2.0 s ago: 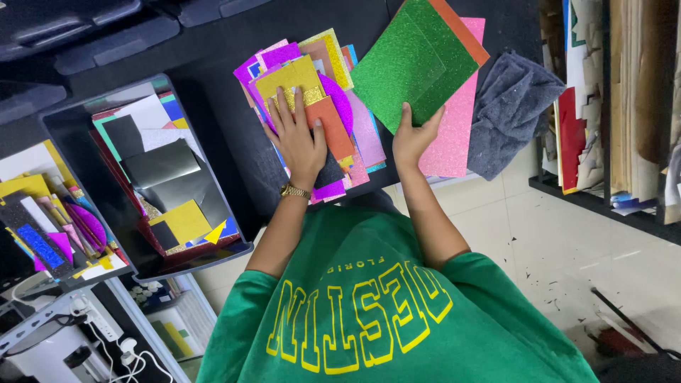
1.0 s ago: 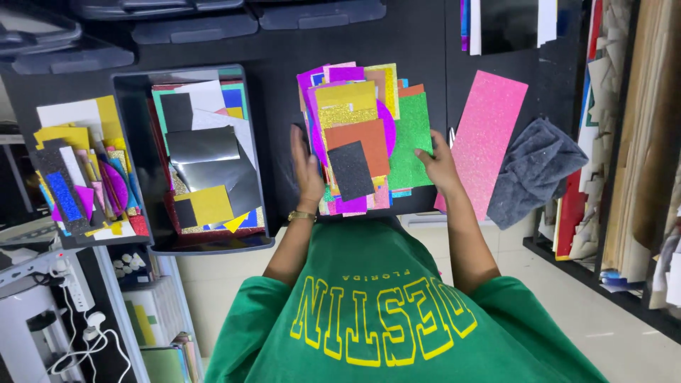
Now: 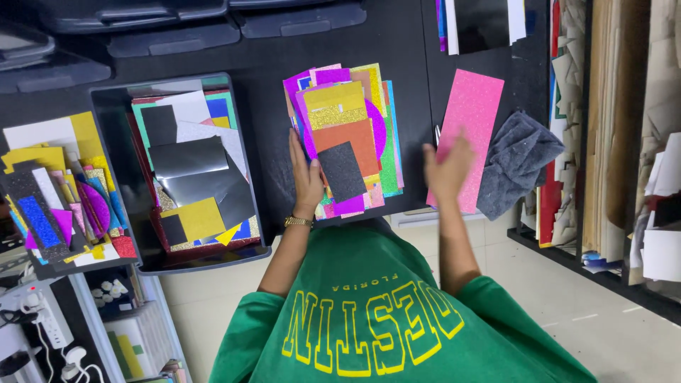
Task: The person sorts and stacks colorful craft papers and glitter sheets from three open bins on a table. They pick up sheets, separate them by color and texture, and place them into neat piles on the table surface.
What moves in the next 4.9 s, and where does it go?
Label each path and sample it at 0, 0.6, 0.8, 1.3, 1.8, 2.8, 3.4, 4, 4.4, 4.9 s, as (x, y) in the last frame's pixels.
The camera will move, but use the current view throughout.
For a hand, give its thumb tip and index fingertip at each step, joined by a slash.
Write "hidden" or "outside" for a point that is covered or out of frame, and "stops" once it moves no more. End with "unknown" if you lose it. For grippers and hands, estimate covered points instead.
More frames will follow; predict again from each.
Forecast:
long pink glitter sheet: (468, 130) (456, 142) (473, 131) (464, 54) (470, 41) (385, 106) (381, 96) (340, 178) stops
left hand: (315, 159)/(295, 133) (354, 142)/(338, 109) (353, 143)/(340, 110) (348, 143)/(336, 109) (346, 139)/(334, 106) (347, 137)/(333, 106) (350, 139)/(338, 107) (350, 150)/(331, 118) (182, 158)/(123, 122) (186, 180)/(165, 142)
right hand: (424, 144)/(457, 128) (451, 164)/(491, 143) (469, 150)/(474, 144) (428, 99)/(448, 91) (434, 84)/(449, 77) (393, 135)/(390, 127) (389, 148)/(394, 126) (435, 149)/(438, 135) (363, 164)/(362, 156) (206, 214)/(206, 174)

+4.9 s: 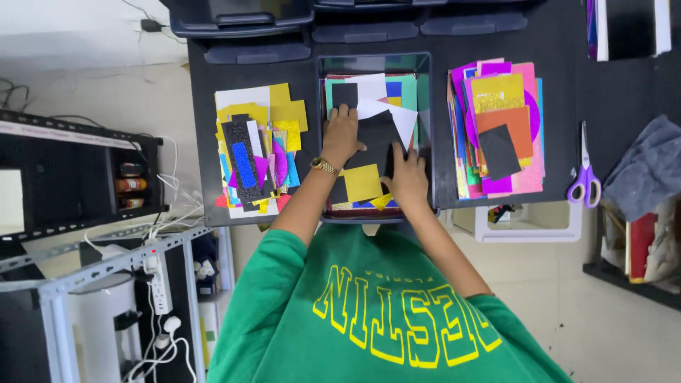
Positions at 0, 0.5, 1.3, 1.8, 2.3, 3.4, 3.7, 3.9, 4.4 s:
large glossy black sheet: (375, 147) (391, 147) (361, 96) outside hidden hidden hidden hidden hidden
narrow glossy black sheet: (345, 98) (350, 98) (316, 90) hidden hidden hidden hidden hidden hidden
left hand: (364, 150)/(354, 115) (351, 112)/(341, 98) (316, 111)/(304, 76) outside (339, 94)/(354, 67) unknown
right hand: (383, 181)/(396, 142) (422, 167)/(430, 148) (391, 133)/(388, 114) (498, 146)/(511, 135) (417, 157)/(426, 138) (418, 158)/(423, 143) (370, 184)/(380, 136) (370, 183)/(383, 146) (351, 191)/(346, 163)

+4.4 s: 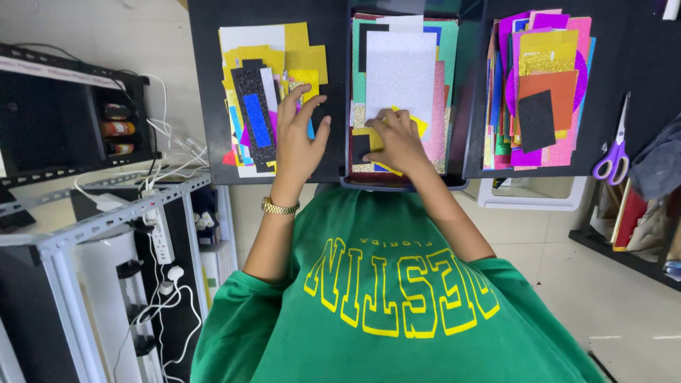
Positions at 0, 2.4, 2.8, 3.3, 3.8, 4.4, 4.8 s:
small mustard yellow sheet: (377, 141) (394, 142) (392, 141) (397, 130) (397, 136) (443, 98) (548, 96)
small bright yellow glitter sheet: (410, 128) (410, 128) (410, 128) (410, 128) (410, 128) (482, 73) (582, 90)
left hand: (327, 119)/(324, 99) (393, 161)/(388, 120) (395, 160)/(377, 128) (409, 151)/(379, 137) (410, 149)/(390, 142) (452, 101)/(444, 80) (425, 97)/(380, 73)
right hand: (372, 157)/(370, 127) outside/(650, 175) (426, 131)/(422, 101) (412, 148)/(405, 108) (412, 156)/(411, 124) (482, 98)/(479, 80) (567, 100)/(577, 85)

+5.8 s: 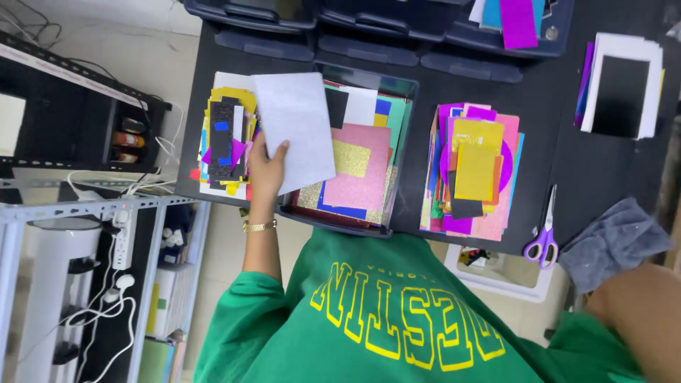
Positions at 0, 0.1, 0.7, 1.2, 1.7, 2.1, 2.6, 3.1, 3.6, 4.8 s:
large white glitter sheet: (296, 130) (264, 121) (144, 149) (238, 132) (303, 161) (298, 197) (246, 188) (157, 174) (153, 182) (116, 239)
wide pink glitter sheet: (362, 176) (362, 176) (347, 178) (367, 148) (361, 167) (327, 189) (297, 208) hidden hidden hidden
small gold glitter card with white back: (350, 159) (350, 159) (350, 159) (326, 149) (324, 164) (322, 174) (320, 185) stops
small orange card: hidden hidden hidden hidden hidden hidden (367, 159) (357, 175) (329, 125) (220, 142)
small matte black card: (335, 107) (335, 107) (335, 107) (335, 107) (335, 107) (335, 107) (335, 107) (335, 107) (324, 105) (215, 113)
left hand: (287, 141)/(270, 123) (260, 138)/(245, 125) (144, 169)/(112, 167) (217, 148)/(205, 129) (270, 162)/(274, 139) (280, 198)/(281, 179) (231, 216)/(214, 198) (161, 208)/(133, 194) (160, 218)/(128, 205) (132, 267)/(107, 265)
right hand: (590, 233)/(607, 182) (522, 212)/(535, 164) (363, 160)/(357, 110) (384, 133)/(386, 117) (379, 120)/(371, 125) (330, 153)/(323, 137) (342, 171)/(358, 143) (354, 175)/(355, 154) (325, 126)/(334, 97) (215, 142)/(211, 119)

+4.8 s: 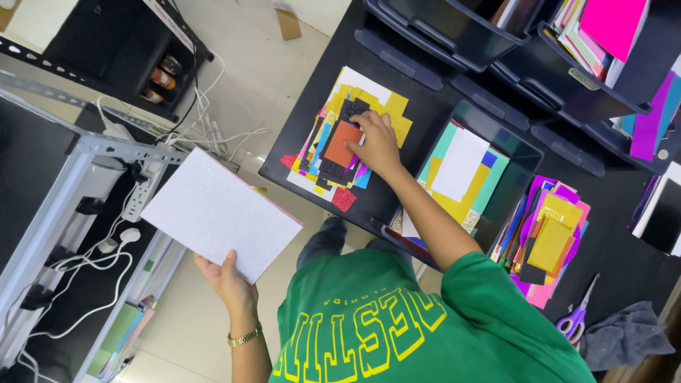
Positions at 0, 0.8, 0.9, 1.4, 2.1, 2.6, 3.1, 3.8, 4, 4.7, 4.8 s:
large white glitter sheet: (221, 215) (275, 158) (275, 161) (235, 187) (250, 179) (270, 170) (332, 153) (307, 155) (290, 163) (343, 153) (355, 159)
small gold glitter card with white back: (412, 221) (416, 216) (417, 216) (404, 135) (342, 141) stops
plain white paper sheets: (460, 165) (460, 165) (460, 165) (460, 165) (463, 160) (477, 147) (506, 184) (628, 65) (635, 69) hidden hidden
left hand: (232, 251)/(201, 240) (274, 198)/(238, 178) (273, 201)/(238, 181) (239, 223)/(204, 210) (251, 215)/(222, 201) (271, 208)/(237, 188) (323, 191)/(301, 165) (304, 195)/(282, 174) (291, 202)/(270, 185) (332, 192)/(317, 167) (341, 193)/(328, 166)
right hand: (345, 144)/(350, 120) (419, 223)/(425, 193) (420, 223)/(428, 195) (422, 148)/(417, 137) (445, 163)/(472, 153) (462, 174)/(468, 176) (508, 206)/(522, 194) (665, 58)/outside (642, 59)/(652, 51) (452, 198)/(458, 173) (467, 193)/(463, 175)

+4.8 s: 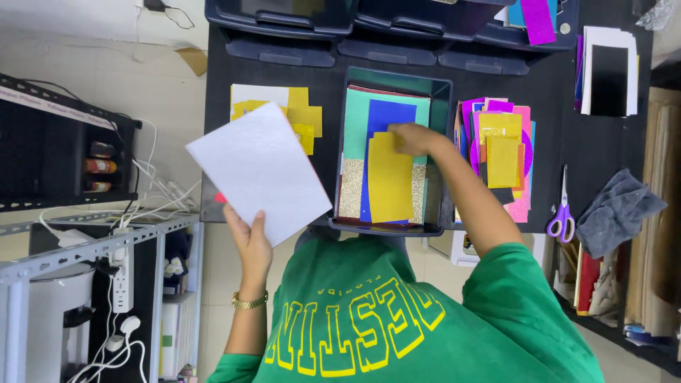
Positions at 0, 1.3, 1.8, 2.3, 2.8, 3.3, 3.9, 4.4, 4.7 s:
large white glitter sheet: (260, 173) (367, 133) (368, 107) (371, 119) (228, 102) (478, 161) (628, 179) (612, 138) (579, 129)
wide pink glitter sheet: hidden (411, 174) (422, 139) (322, 99) (219, 57) hidden hidden hidden hidden
long mustard yellow sheets: (389, 177) (348, 167) (344, 143) (336, 160) (210, 146) (445, 159) (597, 163) (592, 120) (561, 111)
left hand: (262, 211)/(237, 191) (340, 188)/(315, 164) (352, 168)/(312, 154) (356, 182)/(299, 175) (263, 169)/(216, 183) (427, 187)/(425, 160) (526, 183)/(513, 150) (533, 149)/(530, 122) (532, 148)/(529, 122)
right hand: (397, 151)/(387, 135) (384, 217)/(401, 187) (411, 196)/(421, 170) (382, 193)/(398, 158) (389, 173)/(416, 151) (459, 187)/(481, 165) (596, 187)/(627, 180) (578, 144)/(613, 145) (552, 134)/(581, 132)

